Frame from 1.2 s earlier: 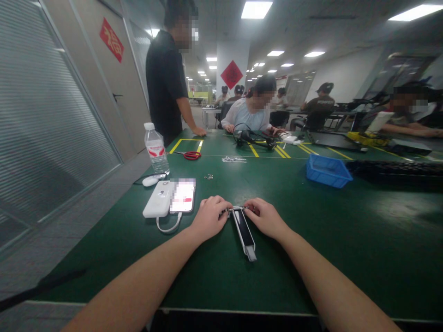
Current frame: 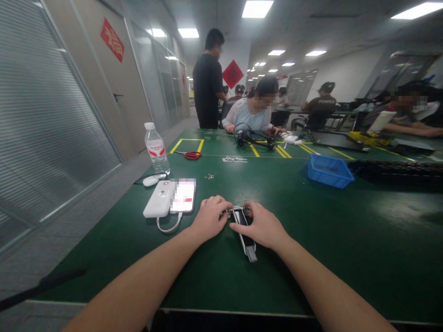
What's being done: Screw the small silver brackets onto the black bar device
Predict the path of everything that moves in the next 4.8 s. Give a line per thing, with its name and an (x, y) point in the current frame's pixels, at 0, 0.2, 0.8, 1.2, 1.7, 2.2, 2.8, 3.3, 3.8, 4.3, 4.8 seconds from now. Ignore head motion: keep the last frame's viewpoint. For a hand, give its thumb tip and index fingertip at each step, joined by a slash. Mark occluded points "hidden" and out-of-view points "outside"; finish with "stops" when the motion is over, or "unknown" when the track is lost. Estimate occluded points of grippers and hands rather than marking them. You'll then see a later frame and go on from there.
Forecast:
black bar device with silver frame and bracket: (245, 231) (245, 231) (253, 230) (253, 230) (254, 229) (255, 229) (255, 228) (255, 228) (258, 228) (261, 225) (281, 208)
right hand: (233, 224)/(243, 209) (233, 226)/(242, 208) (241, 223)/(243, 204) (241, 222)/(243, 205) (243, 223)/(242, 205) (244, 223)/(243, 205) (244, 223)/(243, 204) (244, 223)/(243, 205) (246, 223)/(243, 204) (250, 218)/(248, 200) (272, 200)/(275, 187)

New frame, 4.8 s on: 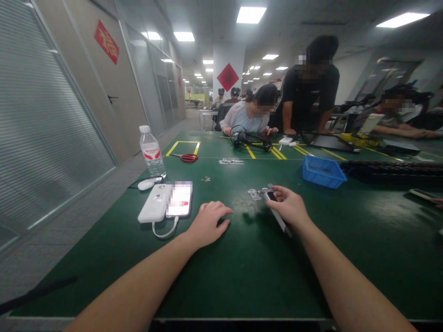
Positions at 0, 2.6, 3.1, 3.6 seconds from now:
black bar device with silver frame and bracket: (278, 211) hidden (410, 236) (401, 235)

